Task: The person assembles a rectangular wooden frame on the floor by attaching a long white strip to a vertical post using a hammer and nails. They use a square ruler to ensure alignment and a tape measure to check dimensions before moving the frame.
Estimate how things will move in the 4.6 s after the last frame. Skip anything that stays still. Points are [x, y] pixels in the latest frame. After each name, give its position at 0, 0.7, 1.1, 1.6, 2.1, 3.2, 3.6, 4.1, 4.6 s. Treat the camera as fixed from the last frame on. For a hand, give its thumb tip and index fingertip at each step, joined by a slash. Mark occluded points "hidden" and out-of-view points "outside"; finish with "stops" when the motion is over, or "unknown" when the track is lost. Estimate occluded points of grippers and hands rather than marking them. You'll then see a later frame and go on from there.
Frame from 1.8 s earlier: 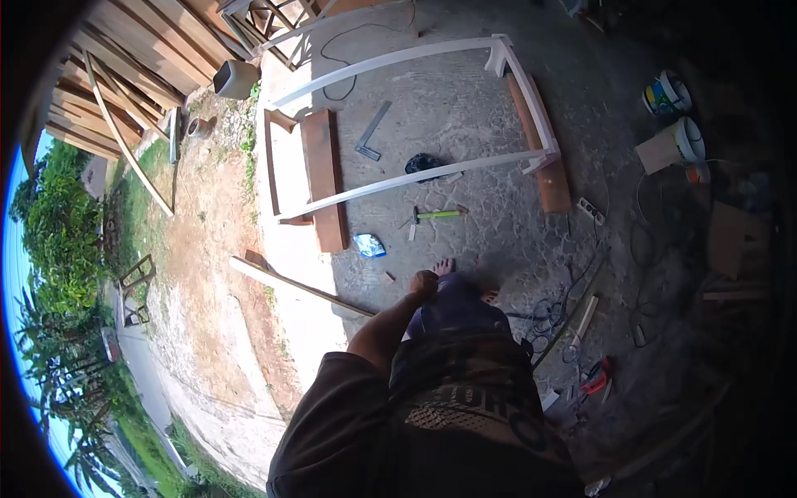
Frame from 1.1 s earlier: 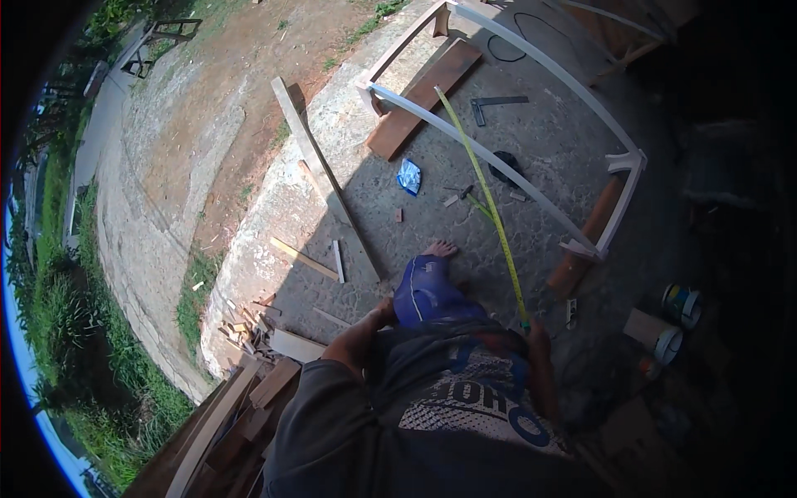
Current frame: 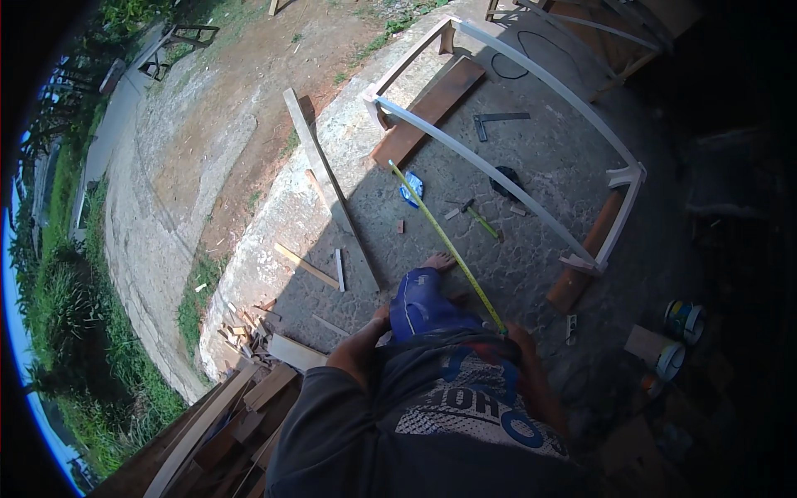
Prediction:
tape measure with yellow blade: [504, 332] [502, 302] [516, 260] [521, 230] [514, 228] [522, 229] stops
left hand: [405, 316]/[404, 314] [420, 280]/[413, 272] [431, 291]/[430, 264] [426, 271]/[424, 267] stops
right hand: [497, 339]/[504, 328] [496, 300]/[504, 302] [510, 255]/[517, 260] [517, 226]/[521, 232] [511, 224]/[515, 229] [517, 226]/[523, 231] stops

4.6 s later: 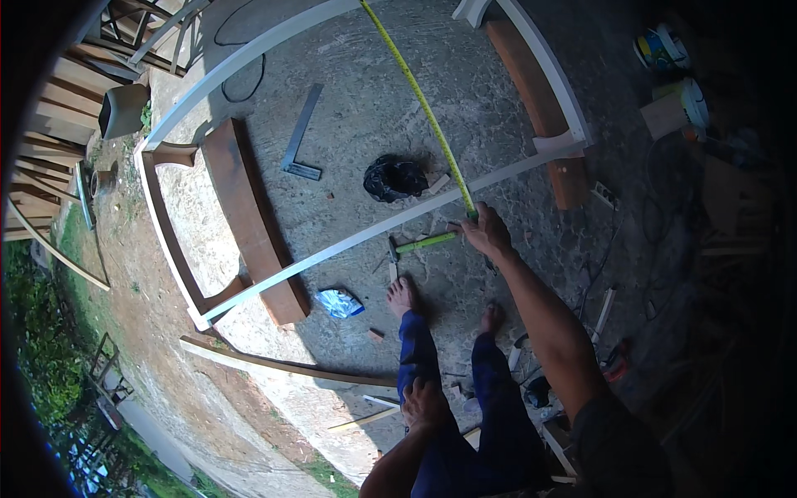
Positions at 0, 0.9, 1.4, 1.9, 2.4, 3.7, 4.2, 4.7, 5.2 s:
tape measure with yellow blade: [473, 218] [543, 382] [542, 385] [532, 375] [502, 413] outside [622, 431] [541, 439] [539, 425]
long wooden plank: [284, 367] [284, 367] [284, 367] [314, 393] [336, 443] [382, 393] [481, 326] [414, 216] [643, 145]
left hand: [438, 393]/[434, 388] [414, 402]/[410, 398] [402, 386]/[391, 398] [395, 414]/[391, 416] [388, 493]/[393, 459] [316, 413]/[308, 395] [306, 470]/[330, 440] unknown
right hand: [463, 224]/[475, 211] [537, 378]/[538, 363] [538, 384]/[541, 366] [526, 376]/[527, 357] [505, 425]/[488, 396] outside [648, 420]/[647, 395] [562, 423]/[552, 418] [557, 412]/[549, 411]

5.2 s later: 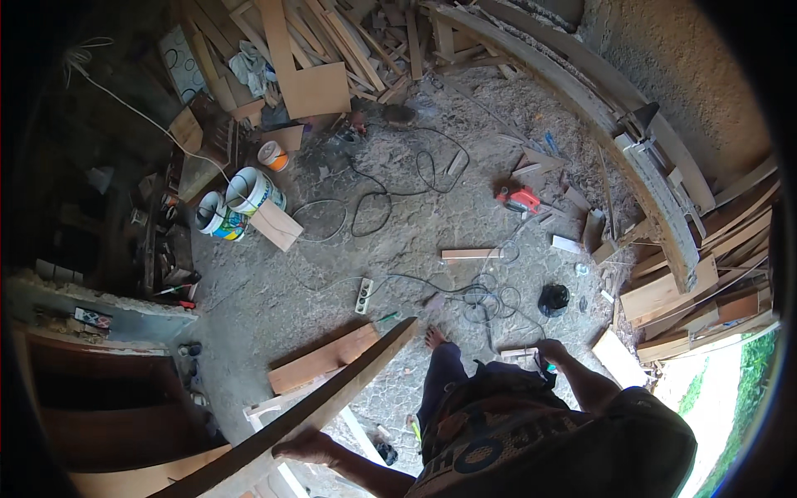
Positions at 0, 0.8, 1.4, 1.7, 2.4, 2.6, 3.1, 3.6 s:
tape measure with yellow blade: [547, 364] [538, 210] [512, 107] [509, 125] [491, 70] [489, 58] [490, 36] [491, 39]
long wooden plank: [305, 417] [222, 243] [273, 89] [302, 58] [331, 14] [336, 10] [348, 23] [355, 11]
left hand: [281, 452]/[262, 428] [302, 196]/[280, 203] [344, 41]/[320, 54] [353, 22]/[334, 28] outside/[363, 3] [383, 4]/[373, 2] [394, 22]/[383, 23] [396, 17]/[389, 18]
right hand: [536, 346]/[538, 349] [517, 281]/[522, 284] [506, 96]/[506, 98] [503, 114]/[505, 122] [486, 64]/[490, 70] [485, 53]/[488, 58] [484, 36]/[486, 33] [481, 42]/[483, 37]

